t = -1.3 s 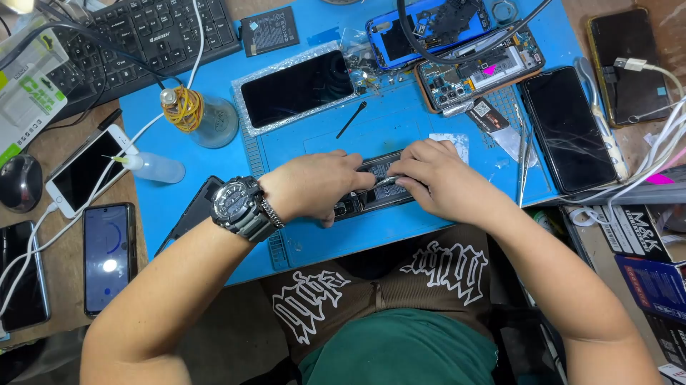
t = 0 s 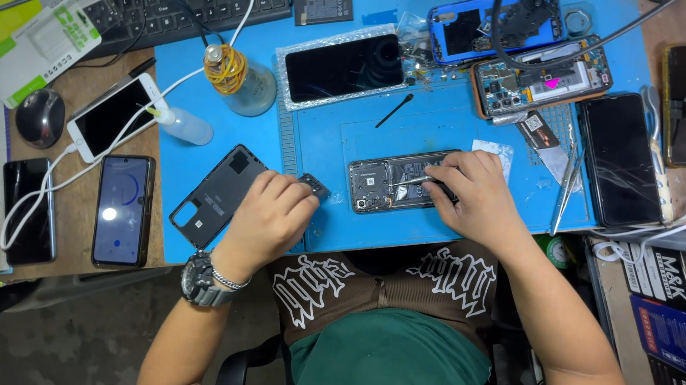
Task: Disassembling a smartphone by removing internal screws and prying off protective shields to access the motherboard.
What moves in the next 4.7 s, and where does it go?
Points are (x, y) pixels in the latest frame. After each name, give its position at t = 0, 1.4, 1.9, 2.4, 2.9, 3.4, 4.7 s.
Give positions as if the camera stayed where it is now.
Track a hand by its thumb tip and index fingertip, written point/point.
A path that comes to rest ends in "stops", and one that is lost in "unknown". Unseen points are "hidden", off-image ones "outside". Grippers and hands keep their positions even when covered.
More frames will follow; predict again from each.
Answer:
opened black smartphone with exposed battery: (407, 182) (389, 182) (374, 185) (369, 185) (369, 185) (374, 187) (383, 181)
silver precision screwdriver with black cap: (420, 181) (447, 111) (403, 167) (376, 189) (358, 189) (357, 180) (383, 188)
left hand: (312, 204)/(316, 201) (347, 184)/(348, 164) (348, 185)/(348, 164) (335, 167)/(338, 156) (336, 159)/(338, 152) (358, 198)/(363, 195) (345, 151)/(347, 151)
right hand: (429, 182)/(426, 170) (452, 109)/(476, 71) (390, 182)/(431, 133) (374, 203)/(377, 198) (359, 198)/(345, 184) (374, 186)/(365, 183) (388, 193)/(391, 168)

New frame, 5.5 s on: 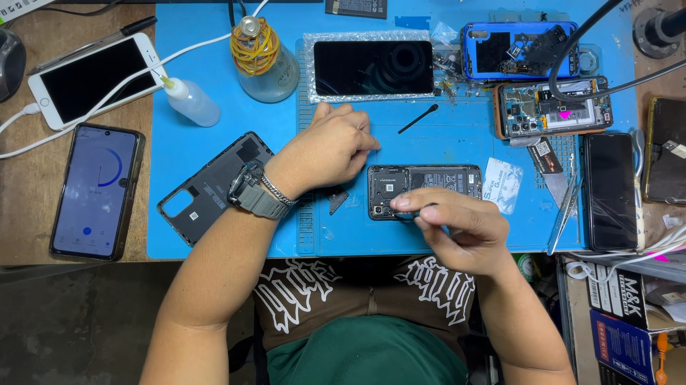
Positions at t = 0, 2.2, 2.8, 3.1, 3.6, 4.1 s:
opened black smartphone with exposed battery: (424, 191) hidden (440, 196) (445, 194) (438, 197) (438, 197)
silver precision screwdriver with black cap: (413, 212) hidden (429, 207) (456, 196) (449, 156) (440, 165)
left hand: (362, 149)/(367, 152) (385, 190)/(401, 189) (399, 228)/(401, 213) (406, 224)/(399, 217) (374, 153)/(376, 150) (380, 153)/(385, 149)
right hand: (411, 220)/(417, 213) (433, 175)/(420, 164) (432, 225)/(435, 221) (462, 201)/(488, 173) (451, 156)/(472, 127) (431, 171)/(445, 145)

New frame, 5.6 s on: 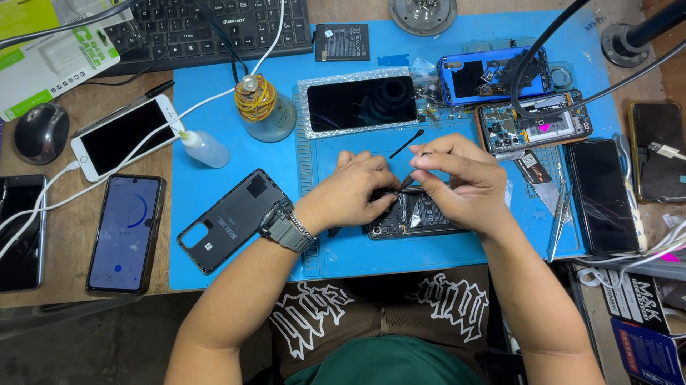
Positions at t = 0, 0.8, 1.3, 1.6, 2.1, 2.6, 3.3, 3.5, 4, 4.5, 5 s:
silver precision screwdriver with black cap: (413, 175) (411, 154) (394, 165) (394, 164) (383, 178) (385, 171) (387, 170) (395, 163) (413, 145) (388, 162) (372, 177)
left hand: (392, 199)/(394, 191) (364, 173)/(367, 167) (355, 170)/(361, 168) (359, 175)/(363, 172) (360, 175)/(365, 171) (373, 196)/(377, 188) (376, 198)/(376, 193) (377, 195)/(373, 194) (380, 197)/(370, 190) (356, 169)/(364, 161) (353, 171)/(362, 166)
right hand: (415, 174)/(418, 159) (413, 154)/(430, 121) (390, 167)/(395, 143) (392, 161)/(400, 138) (375, 183)/(379, 171) (384, 173)/(380, 154) (386, 174)/(385, 159) (397, 157)/(400, 139) (416, 138)/(433, 109) (389, 157)/(399, 133) (365, 190)/(365, 183)

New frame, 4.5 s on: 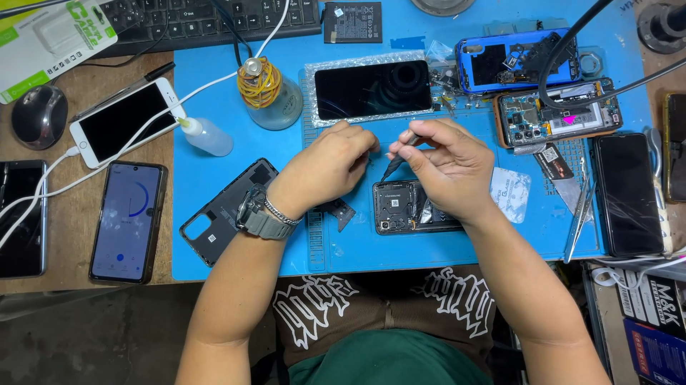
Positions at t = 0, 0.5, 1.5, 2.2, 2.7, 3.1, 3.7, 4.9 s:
silver precision screwdriver with black cap: (401, 155) (384, 172) (391, 169) (417, 146) (429, 138) (435, 128) (394, 185) (402, 174)
left hand: (366, 161)/(375, 153) (362, 163)/(372, 158) (369, 191)/(375, 183) (372, 193)/(377, 184) (383, 185)/(380, 186) (380, 177)/(376, 177) (384, 177)/(371, 185) (384, 180)/(375, 188)
right hand: (402, 150)/(413, 124) (375, 186)/(376, 179) (387, 179)/(387, 173) (415, 154)/(429, 113) (432, 134)/(451, 87) (431, 133)/(452, 85) (393, 179)/(383, 183) (396, 176)/(393, 180)

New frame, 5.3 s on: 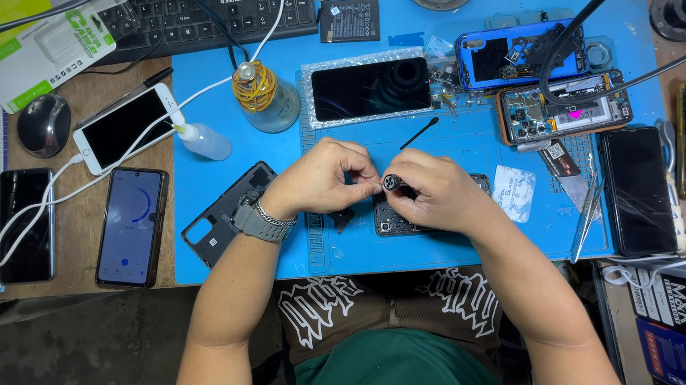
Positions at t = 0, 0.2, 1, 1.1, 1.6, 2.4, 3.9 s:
silver precision screwdriver with black cap: (393, 183) (389, 186) (409, 164) (408, 162) (404, 164) (446, 119) (389, 188)
left hand: (381, 186)/(372, 192) (383, 188)/(374, 194) (379, 179)/(377, 184) (380, 179)/(378, 184) (383, 181)/(378, 186) (358, 169)/(358, 170) (374, 199)/(383, 192)
right hand: (389, 183)/(384, 187) (391, 185)/(384, 188) (391, 180)/(393, 184) (390, 181)/(391, 185) (387, 180)/(390, 186) (449, 122)/(434, 110) (382, 201)/(387, 191)

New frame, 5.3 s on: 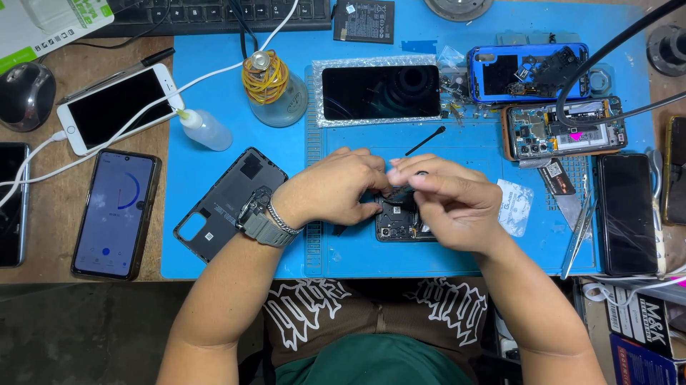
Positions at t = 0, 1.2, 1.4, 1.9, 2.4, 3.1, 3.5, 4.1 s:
opened black smartphone with exposed battery: (429, 216) (437, 216) (443, 215) (436, 216) (443, 208) (432, 225) stops
silver precision screwdriver with black cap: (407, 185) (470, 128) (483, 118) (525, 99) (524, 102) (420, 166) (414, 171) (416, 178)
left hand: (378, 210)/(386, 196) (373, 167)/(378, 165) (426, 198)/(424, 177) (483, 204)/(467, 195) (418, 212)/(412, 169) (375, 232)/(384, 195) (378, 235)/(383, 197) (384, 241)/(386, 202)
right hand: (403, 197)/(408, 188) (484, 119)/(518, 82) (506, 104)/(537, 71) (537, 89)/(573, 57) (538, 90)/(578, 61) (422, 165)/(438, 126) (419, 172)/(430, 140) (416, 178)/(424, 149)

